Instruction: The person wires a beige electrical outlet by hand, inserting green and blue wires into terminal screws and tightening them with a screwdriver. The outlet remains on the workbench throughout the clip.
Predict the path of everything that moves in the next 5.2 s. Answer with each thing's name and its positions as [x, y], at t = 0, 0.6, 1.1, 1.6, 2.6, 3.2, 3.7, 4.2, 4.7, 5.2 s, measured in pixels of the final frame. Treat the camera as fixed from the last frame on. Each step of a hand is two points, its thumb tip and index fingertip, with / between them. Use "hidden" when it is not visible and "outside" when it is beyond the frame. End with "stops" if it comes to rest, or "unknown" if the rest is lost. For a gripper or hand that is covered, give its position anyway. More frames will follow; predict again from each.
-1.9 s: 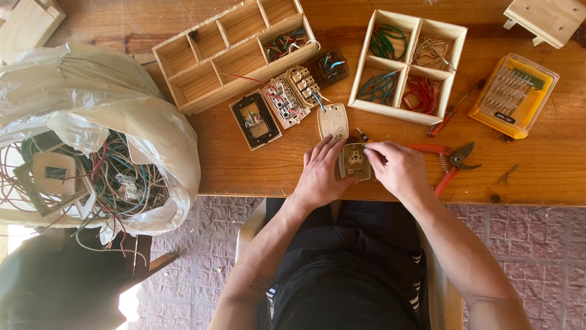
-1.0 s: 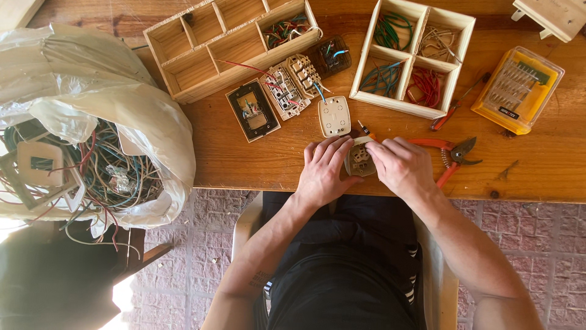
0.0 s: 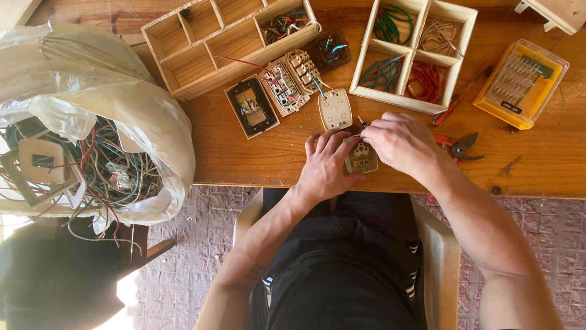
red and yellow screwdriver: [363, 124] [363, 124] [363, 124] [363, 124] [410, 123] [381, 143] [367, 141] [369, 137] [364, 141] [357, 142]
right hand: [369, 139]/[370, 142] [370, 136]/[372, 140] [372, 138]/[376, 142] [372, 137]/[376, 141] [422, 129]/[425, 116] [383, 146]/[378, 137] [368, 140]/[361, 126] [370, 137]/[369, 125] [365, 143]/[363, 132] [368, 148]/[359, 146]

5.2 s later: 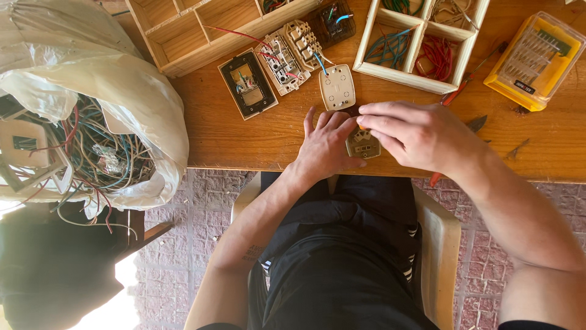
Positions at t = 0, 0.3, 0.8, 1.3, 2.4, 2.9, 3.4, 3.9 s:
right hand: [374, 130]/[364, 127] [361, 128]/[391, 124] [369, 131]/[373, 114] [359, 132]/[394, 127] [367, 133]/[390, 127] [398, 121]/[364, 118] [395, 121]/[373, 110] [366, 137]/[395, 142]

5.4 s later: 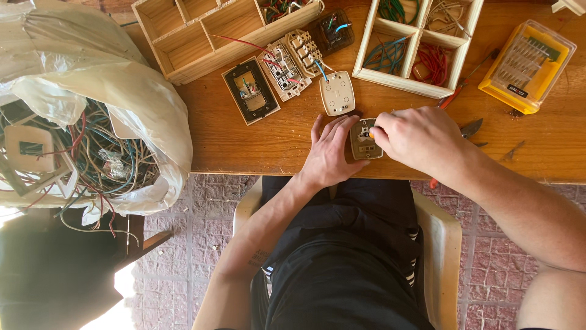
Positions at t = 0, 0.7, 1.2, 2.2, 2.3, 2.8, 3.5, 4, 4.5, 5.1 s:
red and yellow screwdriver: [372, 135] [394, 123] [408, 116] [384, 128] stops
short blue wire: hidden hidden hidden hidden hidden [376, 61] [397, 43] [378, 115] [377, 142] [384, 156]
left hand: [363, 166]/[356, 117] [366, 163]/[360, 115] [366, 162]/[360, 114] [367, 158]/[362, 115] [368, 157]/[362, 113] [370, 152]/[363, 112] [365, 144]/[361, 115] [367, 120]/[366, 120] [364, 144]/[357, 145] [359, 159]/[356, 160]
right hand: [378, 127]/[388, 133] [379, 139]/[376, 136] [417, 123]/[415, 122] [399, 66]/[398, 70] [394, 70]/[394, 74] [393, 60]/[398, 64] [408, 43]/[403, 40] [389, 112]/[390, 108] [393, 132]/[399, 148] [404, 149]/[415, 177]

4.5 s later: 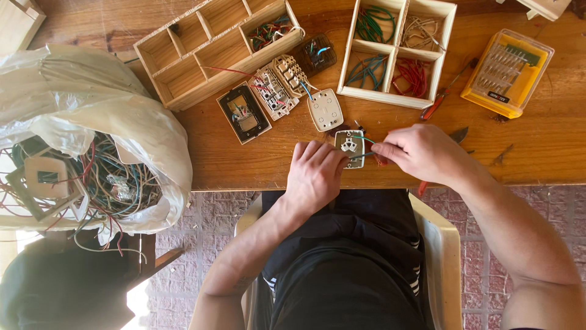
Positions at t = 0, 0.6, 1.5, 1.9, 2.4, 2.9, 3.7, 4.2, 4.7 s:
short blue wire: [361, 156] [367, 169] [358, 169] [357, 170] [351, 173] [344, 168] [339, 169] [320, 145] [341, 119]
left hand: [347, 158]/[342, 160] [341, 174]/[339, 174] [350, 170]/[348, 170] [345, 168]/[344, 171] [342, 172]/[338, 175] [335, 169]/[334, 172] [333, 168]/[327, 173] [326, 138]/[327, 134] [346, 130]/[343, 116]
right hand: [375, 145]/[383, 160] [385, 161]/[400, 187] [363, 177]/[365, 161] [367, 171]/[377, 178] [352, 174]/[370, 180] [347, 167]/[363, 177] [344, 170]/[351, 170] [363, 139]/[367, 158] [343, 145]/[342, 144]

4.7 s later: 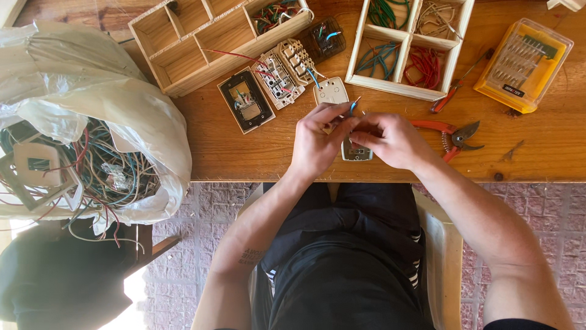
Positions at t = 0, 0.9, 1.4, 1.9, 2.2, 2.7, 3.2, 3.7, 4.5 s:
short blue wire: [351, 109] [350, 121] [354, 130] [348, 127] [350, 129] [352, 132] [353, 134] stops
left hand: [355, 120]/[353, 106] [346, 123]/[350, 113] [348, 128]/[355, 121] [345, 126]/[350, 121] [346, 131]/[350, 127] [346, 130]/[349, 126] [343, 132]/[347, 131] [345, 130]/[345, 130] [344, 129]/[350, 130]
right hand: [351, 136]/[350, 135] [354, 147]/[361, 127] [355, 149]/[359, 130] [357, 149]/[359, 132] [358, 150]/[359, 134] [358, 150]/[359, 135] [356, 150]/[359, 135] [357, 148]/[358, 138] [357, 149]/[360, 140]

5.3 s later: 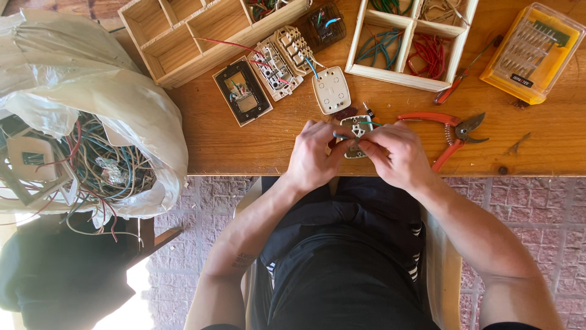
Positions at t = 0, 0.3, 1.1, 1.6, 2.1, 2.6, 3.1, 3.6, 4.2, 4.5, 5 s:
red and yellow screwdriver: [373, 116] [373, 116] [373, 116] [373, 116] [404, 122] [361, 121] [342, 124] [333, 136] [365, 165] [376, 172] [377, 171]
short blue wire: [340, 137] [343, 157] [340, 160] [316, 139] [311, 134] [335, 124] [344, 120] [342, 118] [343, 120] [341, 142] [345, 166]
left hand: [350, 140]/[354, 134] [351, 149]/[357, 150] [346, 149]/[351, 152] [329, 134]/[330, 131] [321, 135]/[323, 131] [337, 125]/[340, 120] [344, 127]/[345, 118] [345, 126]/[346, 116] [345, 129]/[345, 117] [351, 141]/[350, 138] [348, 149]/[351, 149]
right hand: [357, 143]/[358, 145] [367, 148]/[361, 163] [365, 146]/[363, 158] [394, 144]/[404, 139] [417, 128]/[429, 121] [377, 129]/[379, 112] [361, 133]/[358, 112] [362, 138]/[360, 128] [358, 158]/[362, 146] [364, 163]/[374, 164] [364, 163]/[370, 161]

